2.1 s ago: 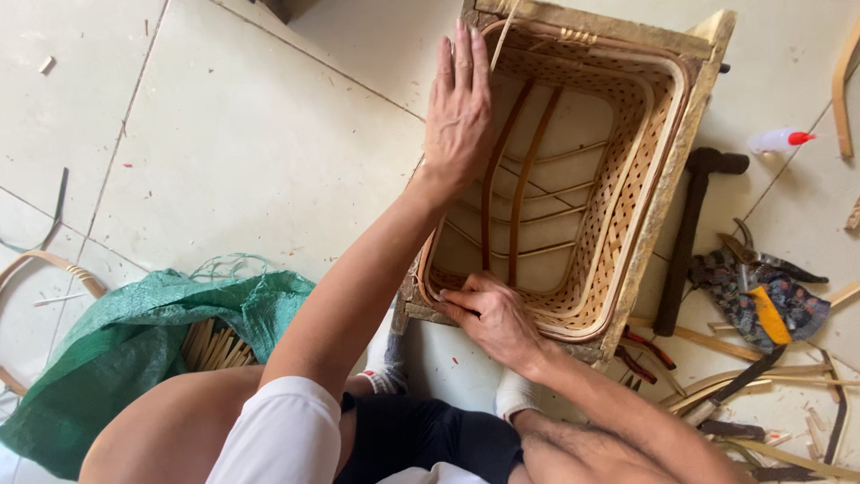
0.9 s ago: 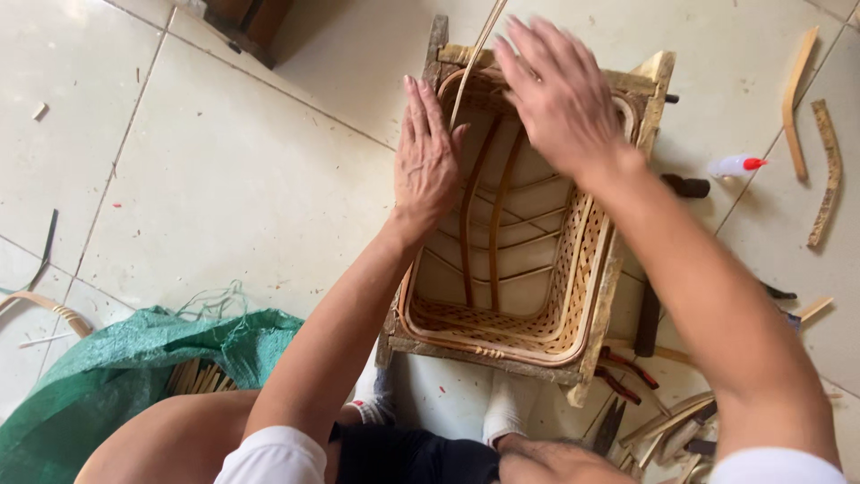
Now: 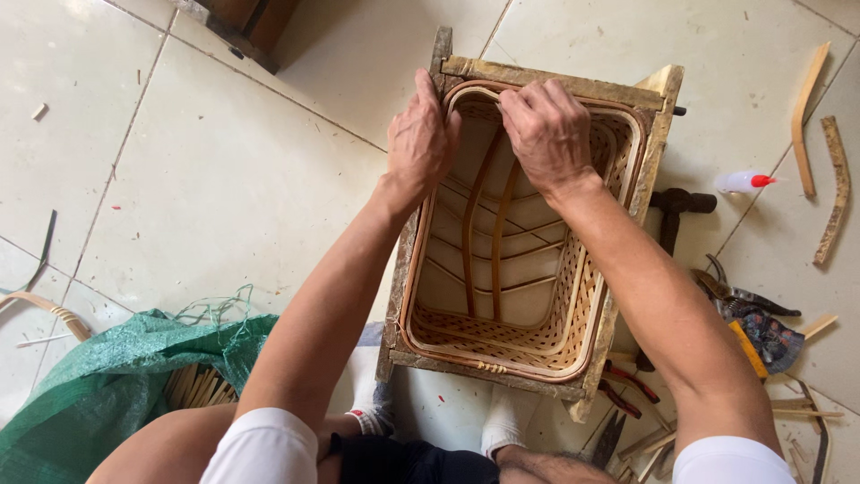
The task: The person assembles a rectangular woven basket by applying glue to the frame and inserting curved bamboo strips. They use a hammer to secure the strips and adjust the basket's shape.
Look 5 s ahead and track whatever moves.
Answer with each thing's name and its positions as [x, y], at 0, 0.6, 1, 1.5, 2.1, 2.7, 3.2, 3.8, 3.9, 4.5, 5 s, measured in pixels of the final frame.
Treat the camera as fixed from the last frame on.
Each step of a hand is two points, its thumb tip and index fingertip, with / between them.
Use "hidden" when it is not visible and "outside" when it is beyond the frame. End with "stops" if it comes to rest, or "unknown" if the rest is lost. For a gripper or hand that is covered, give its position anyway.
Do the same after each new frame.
dark hammer: [668, 239] [668, 239] [668, 239] [668, 239] [669, 279] [399, 382] [403, 357] [426, 350] [422, 342] [467, 321] [646, 325]
thin pale bamboo rim strip: [454, 94] [452, 103] [453, 103] [453, 96] [447, 100] [444, 100] [444, 104] [443, 102] [444, 96] [437, 102] [450, 104]
left hand: [452, 113]/[418, 73] [454, 118]/[427, 84] [454, 116]/[424, 81] [454, 109]/[423, 67] [437, 118]/[419, 86] [441, 114]/[420, 89] [445, 116]/[419, 86] [436, 115]/[415, 83] [435, 116]/[414, 82] [430, 119]/[402, 78] [447, 118]/[413, 69]
right hand: [510, 96]/[513, 106] [451, 200]/[464, 203] [400, 287]/[409, 297] [394, 346]/[412, 330] [658, 259]/[673, 259] [434, 383]/[424, 349] [427, 362]/[420, 326] [432, 356]/[428, 320] [430, 355]/[427, 319] [488, 345]/[483, 315] [647, 325]/[657, 314]

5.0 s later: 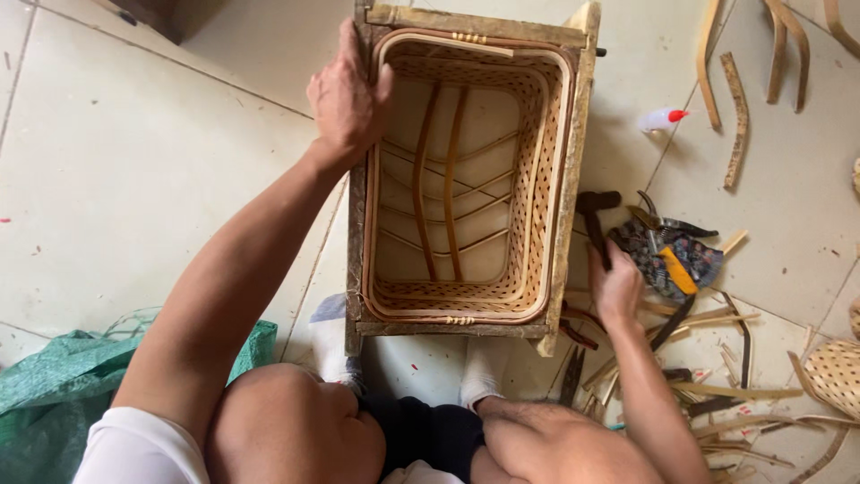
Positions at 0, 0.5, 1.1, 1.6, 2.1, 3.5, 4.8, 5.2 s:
pruning shears with yellow and black handles: [662, 243] [662, 243] [662, 243] [662, 243] [662, 243] [662, 243] [551, 158] [514, 151]
left hand: [383, 59]/[339, 5] [380, 57]/[343, 14] [375, 61]/[336, 15] [374, 60]/[327, 7] [378, 63]/[353, 27] [464, 29]/[477, 28] [458, 24]/[484, 18] [457, 31]/[483, 24]
right hand: [600, 248]/[607, 236] [430, 282]/[425, 273] [359, 282]/[386, 278] [400, 338]/[389, 303] [505, 43]/[510, 18] [632, 187]/[645, 170] [532, 185]/[519, 159] [495, 171]/[485, 168]

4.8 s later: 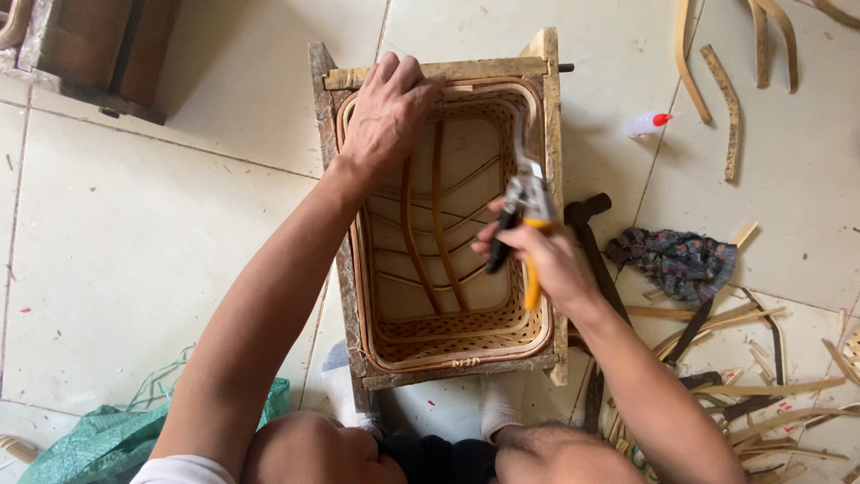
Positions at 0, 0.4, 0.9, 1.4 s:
pruning shears with yellow and black handles: [525, 206] [492, 198] [468, 169] [467, 150]
right hand: [510, 235]/[496, 208] [476, 221]/[468, 216] [452, 193]/[453, 207] [447, 178]/[455, 160]

